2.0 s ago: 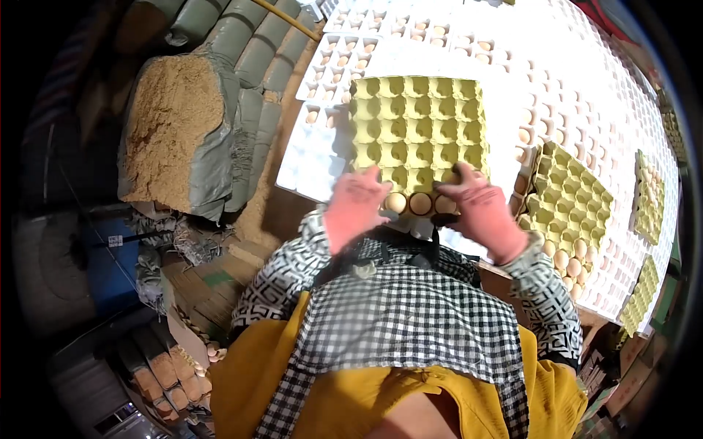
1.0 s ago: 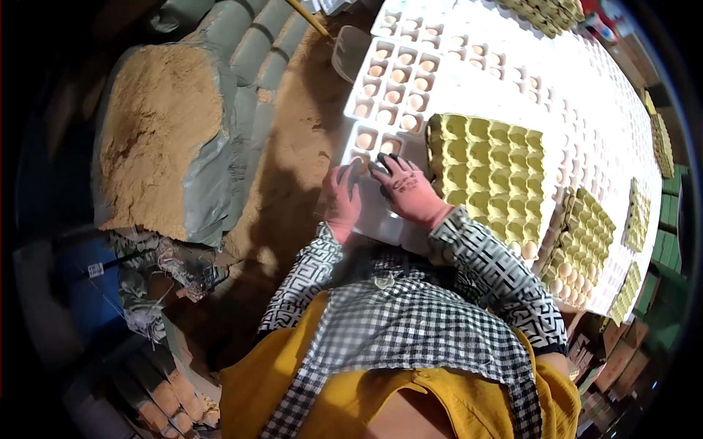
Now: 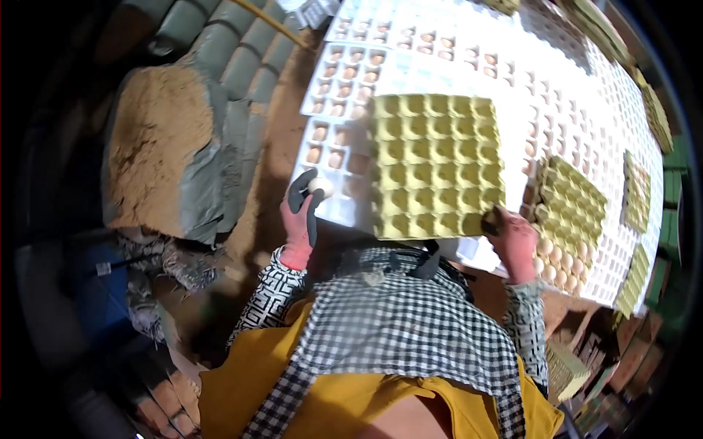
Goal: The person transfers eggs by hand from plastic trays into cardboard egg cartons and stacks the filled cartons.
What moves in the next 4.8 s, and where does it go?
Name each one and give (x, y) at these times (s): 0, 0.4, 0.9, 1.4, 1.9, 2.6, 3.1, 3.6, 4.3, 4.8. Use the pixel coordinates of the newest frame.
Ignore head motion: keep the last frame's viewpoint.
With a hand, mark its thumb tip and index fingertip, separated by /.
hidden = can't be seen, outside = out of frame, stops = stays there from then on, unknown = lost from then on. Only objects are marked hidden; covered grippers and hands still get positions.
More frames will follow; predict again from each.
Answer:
yellow-green cardboard egg tray: (437, 165) (437, 165) (437, 165) (432, 165) (630, 246) (615, 254) stops
pale egg: (321, 188) (290, 185) (303, 175) hidden hidden hidden hidden hidden hidden hidden
left hand: (319, 193)/(312, 174) (297, 195)/(280, 177) (298, 197)/(293, 184) (363, 151)/(359, 145) (352, 146)/(345, 131) (481, 192)/(485, 171) (480, 174)/(479, 145) (307, 181)/(298, 165) (319, 158)/(317, 144) (374, 110)/(368, 98)
right hand: (486, 234)/(499, 210) (329, 188)/(323, 175) (330, 157)/(327, 143) (431, 237)/(429, 201) (615, 301)/(630, 287) (487, 189)/(501, 173) (496, 171)/(499, 147) (496, 149)/(493, 129) (375, 181)/(366, 161) (435, 109)/(435, 96)

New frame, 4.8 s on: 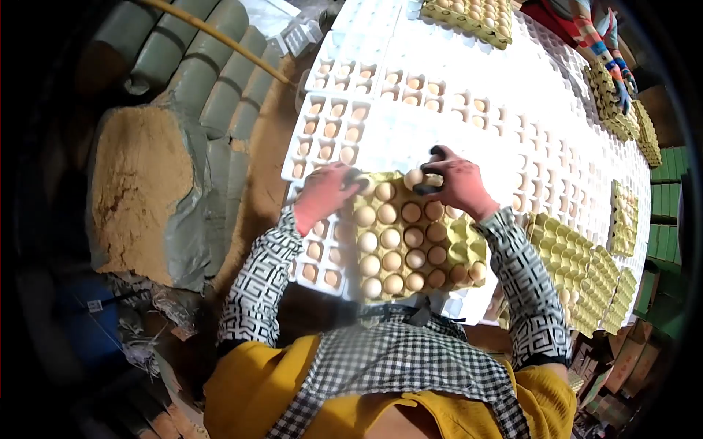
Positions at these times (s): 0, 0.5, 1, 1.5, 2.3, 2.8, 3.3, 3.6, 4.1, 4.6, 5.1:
brown egg: hidden (412, 212) (412, 212) (412, 212) (412, 212) (526, 195) hidden hidden hidden hidden hidden
white egg: hidden hidden hidden hidden (456, 208) (459, 209) (491, 151) (484, 167) hidden hidden hidden
brown egg: (478, 271) (478, 271) (478, 271) (478, 271) (478, 271) (478, 271) (499, 253) (501, 167) (497, 174) (497, 174) hidden
brown egg: hidden hidden (459, 274) (459, 274) (459, 274) (459, 274) (459, 274) (459, 274) (459, 274) (480, 274) (470, 273)
pale egg: hidden hidden hidden hidden hidden hidden hidden hidden (440, 254) (440, 254) (463, 252)
left hand: (360, 188)/(353, 170) (389, 102)/(387, 87) (407, 169)/(411, 143) (422, 174)/(426, 167) (458, 119)/(453, 106) (460, 226)/(458, 196) (498, 164)/(490, 144) (482, 155)/(487, 149) (410, 174)/(415, 156) (415, 224)/(425, 197) (420, 246)/(419, 222)
right hand: (424, 188)/(425, 171) (424, 120)/(428, 107) (442, 193)/(431, 170) (464, 187)/(463, 179) (486, 150)/(487, 135) (530, 207)/(533, 182) (500, 269)/(514, 242) (500, 176)/(509, 166) (500, 225)/(510, 202) (495, 284)/(491, 261) (480, 263)/(473, 242)

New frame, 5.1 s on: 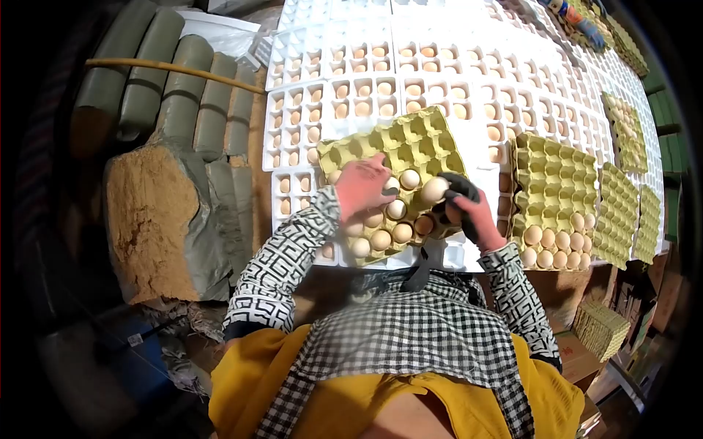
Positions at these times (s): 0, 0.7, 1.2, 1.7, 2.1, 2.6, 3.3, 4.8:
yellow-green cardboard egg tray: (393, 183) (393, 183) (393, 183) (393, 183) (393, 183) (393, 183) (393, 182) (572, 208)
pale egg: (410, 179) (408, 179) (478, 136) hidden hidden hidden hidden hidden
light brown egg: hidden (357, 170) (348, 122) (402, 159) (455, 194) hidden hidden hidden
white egg: hidden hidden (397, 210) (397, 210) (397, 210) (397, 210) (397, 210) (622, 237)
left hand: (390, 196)/(385, 173) (356, 186)/(347, 169) (335, 126)/(338, 120) (388, 173)/(387, 151) (447, 209)/(445, 184) (493, 164)/(485, 145) (334, 237)/(327, 230) (542, 210)/(543, 192)
right hand: (451, 194)/(441, 177) (418, 176)/(407, 169) (479, 142)/(483, 134) (474, 141)/(480, 126) (491, 195)/(505, 174) (490, 231)/(496, 212) (461, 196)/(471, 178) (624, 229)/(614, 210)

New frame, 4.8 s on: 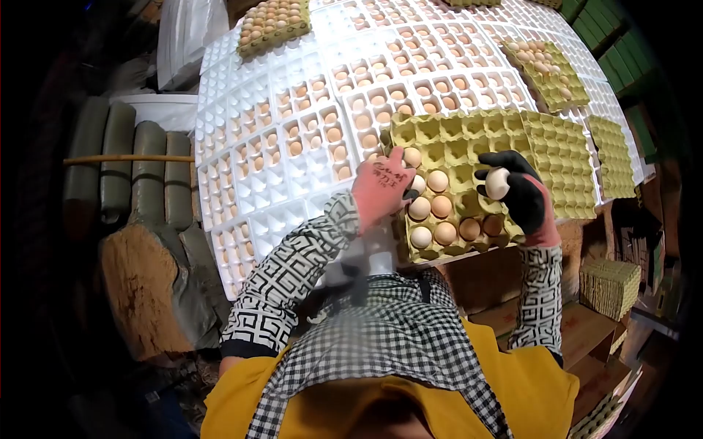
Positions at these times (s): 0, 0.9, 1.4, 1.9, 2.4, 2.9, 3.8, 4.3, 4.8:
light brown egg: (411, 158) (411, 158) (411, 158) (412, 147) (448, 193) hidden hidden hidden hidden
white egg: (421, 237) (421, 237) (421, 237) (421, 237) (421, 237) (305, 224) hidden hidden hidden
light brown egg: hidden hidden hidden hidden hidden hidden hidden (409, 222) (349, 245)
left hand: (410, 195)/(404, 177) (311, 168)/(301, 157) (308, 184)/(305, 166) (371, 200)/(370, 171) (405, 237)/(402, 207) (315, 231)/(297, 218) (343, 234)/(336, 209) (410, 243)/(391, 210) (356, 249)/(352, 235)
right hand: (510, 172)/(491, 156) (325, 143)/(326, 132) (324, 188)/(324, 168) (407, 155)/(421, 133) (458, 203)/(457, 185) (450, 240)/(447, 222) (423, 244)/(424, 206) (495, 272)/(506, 226) (430, 251)/(423, 222)

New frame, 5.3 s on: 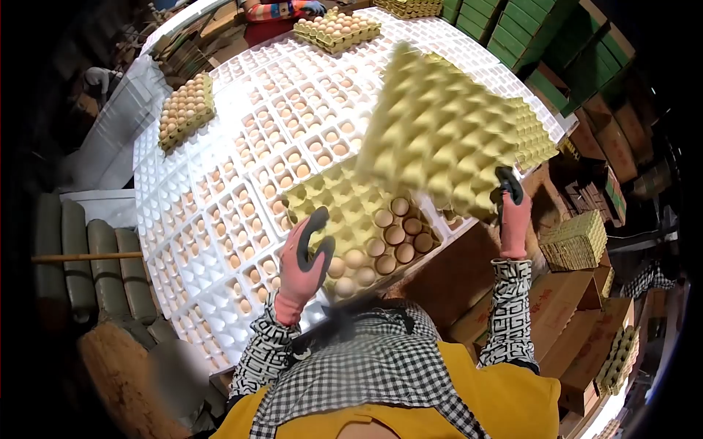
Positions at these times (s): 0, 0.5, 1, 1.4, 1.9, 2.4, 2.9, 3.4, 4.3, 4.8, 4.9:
yellow-green cardboard egg tray: (439, 130) (469, 157) (455, 163) stops
light brown egg: hidden (386, 215) (351, 200) hidden hidden hidden hidden hidden hidden hidden hidden
white egg: (400, 205) (400, 205) (400, 205) (441, 185) (444, 212) hidden hidden hidden hidden hidden hidden
brown egg: hidden (412, 225) (412, 225) (412, 225) (430, 203) (339, 308) (268, 309) hidden hidden hidden hidden
light brown egg: hidden hidden hidden hidden hidden (265, 314) (276, 336) hidden hidden hidden hidden
pale egg: hidden hidden hidden hidden hidden hidden hidden hidden (365, 272) (343, 284) hidden
left hand: (326, 248)/(319, 216) (372, 233)/(364, 210) (335, 200)/(343, 189) (398, 242)/(382, 231) (369, 253)/(363, 234) (263, 324)/(252, 314) (290, 343)/(275, 327) (235, 350)/(226, 341) (364, 282)/(357, 263) (343, 298)/(334, 277) (343, 300)/(335, 284)
right hand: (502, 186)/(502, 171) (479, 205)/(482, 198) (460, 197)/(461, 181) (455, 178)/(440, 174) (437, 219)/(424, 192) (359, 312)/(343, 292) (284, 321)/(267, 305) (254, 330)/(238, 323) (395, 270)/(383, 252) (432, 247)/(419, 230) (428, 248)/(416, 232)

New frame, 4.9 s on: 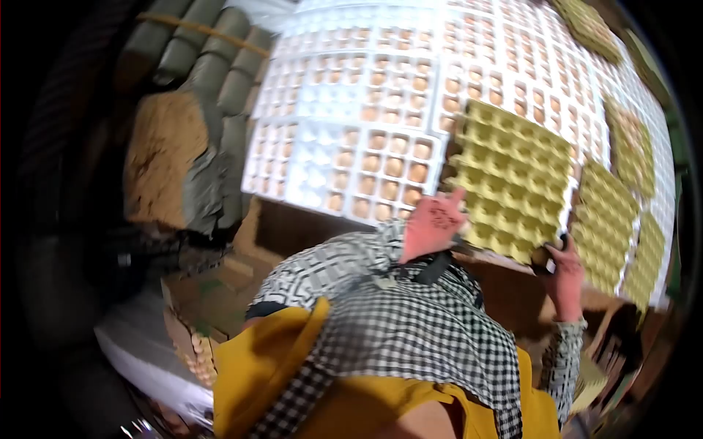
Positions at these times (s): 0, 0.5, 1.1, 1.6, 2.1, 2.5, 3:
yellow-green cardboard egg tray: (511, 183) (511, 183) (511, 183) (511, 183) (509, 184) (606, 229) (616, 223)
brown egg: (540, 258) (314, 129) hidden hidden hidden hidden hidden
left hand: (450, 237)/(457, 219) (308, 165)/(304, 141) (301, 177)/(299, 159) (294, 114)/(291, 101) (341, 141)/(343, 121) (458, 202)/(464, 176) (513, 149)/(523, 125)
right hand: (541, 267)/(548, 246) (306, 139)/(318, 118) (309, 179)/(305, 156) (387, 199)/(392, 174) (490, 253)/(499, 219) (597, 287)/(607, 261) (545, 158)/(548, 132)

